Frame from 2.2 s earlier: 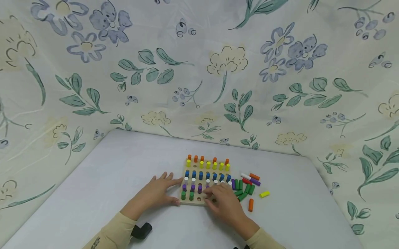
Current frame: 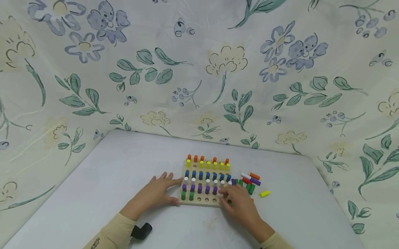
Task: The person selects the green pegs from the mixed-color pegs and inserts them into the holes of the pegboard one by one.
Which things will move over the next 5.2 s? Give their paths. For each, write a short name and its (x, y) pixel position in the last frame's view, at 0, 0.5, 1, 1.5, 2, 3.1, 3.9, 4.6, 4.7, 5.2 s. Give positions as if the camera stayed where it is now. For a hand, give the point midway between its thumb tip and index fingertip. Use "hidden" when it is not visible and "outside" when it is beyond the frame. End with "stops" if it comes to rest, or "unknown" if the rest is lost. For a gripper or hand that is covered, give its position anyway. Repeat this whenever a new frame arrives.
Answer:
right hand: (208, 194) (214, 195) (218, 195) (222, 195) (229, 193) (230, 192) (232, 188) (231, 190) (230, 190) (229, 193)

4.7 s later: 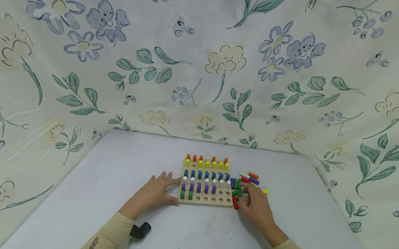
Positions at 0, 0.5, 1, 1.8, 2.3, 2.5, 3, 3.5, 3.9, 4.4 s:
green peg: (239, 195) (240, 194) (240, 194) (238, 193) (236, 194) (234, 193) (230, 194) (227, 194) (224, 193) (222, 193)
right hand: (229, 189) (228, 193) (227, 193) (225, 192) (221, 193) (219, 192) (216, 193) (213, 192) (211, 193) (208, 192)

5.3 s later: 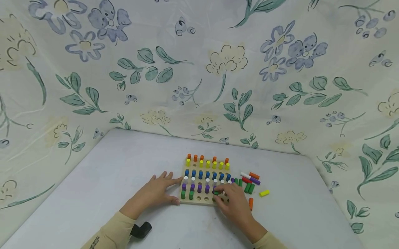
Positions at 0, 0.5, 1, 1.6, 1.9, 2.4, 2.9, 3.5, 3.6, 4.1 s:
green peg: (218, 193) (216, 193) (212, 193) (208, 194) (206, 195) (202, 194) (200, 195) stops
right hand: (203, 192) (202, 192) (199, 192) (195, 192) (194, 192) (191, 192) stops

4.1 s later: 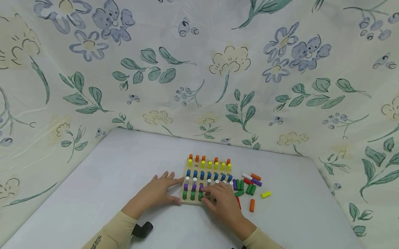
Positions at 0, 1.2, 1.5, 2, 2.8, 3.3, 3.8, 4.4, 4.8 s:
right hand: (191, 194) (200, 193) (202, 192) (205, 193) (213, 192) (218, 191) (223, 190) (227, 188) (227, 188)

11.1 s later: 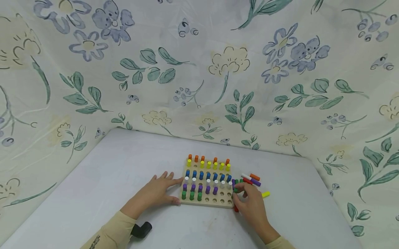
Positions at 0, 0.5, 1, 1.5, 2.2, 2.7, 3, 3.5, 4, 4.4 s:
green peg: (238, 190) (235, 191) (232, 192) (229, 192) (224, 192) (220, 193) (217, 193) (213, 194) (210, 195) (209, 196)
right hand: (223, 190) (221, 190) (218, 190) (216, 191) (211, 191) (207, 192) (204, 192) (200, 192) (198, 194) (197, 195)

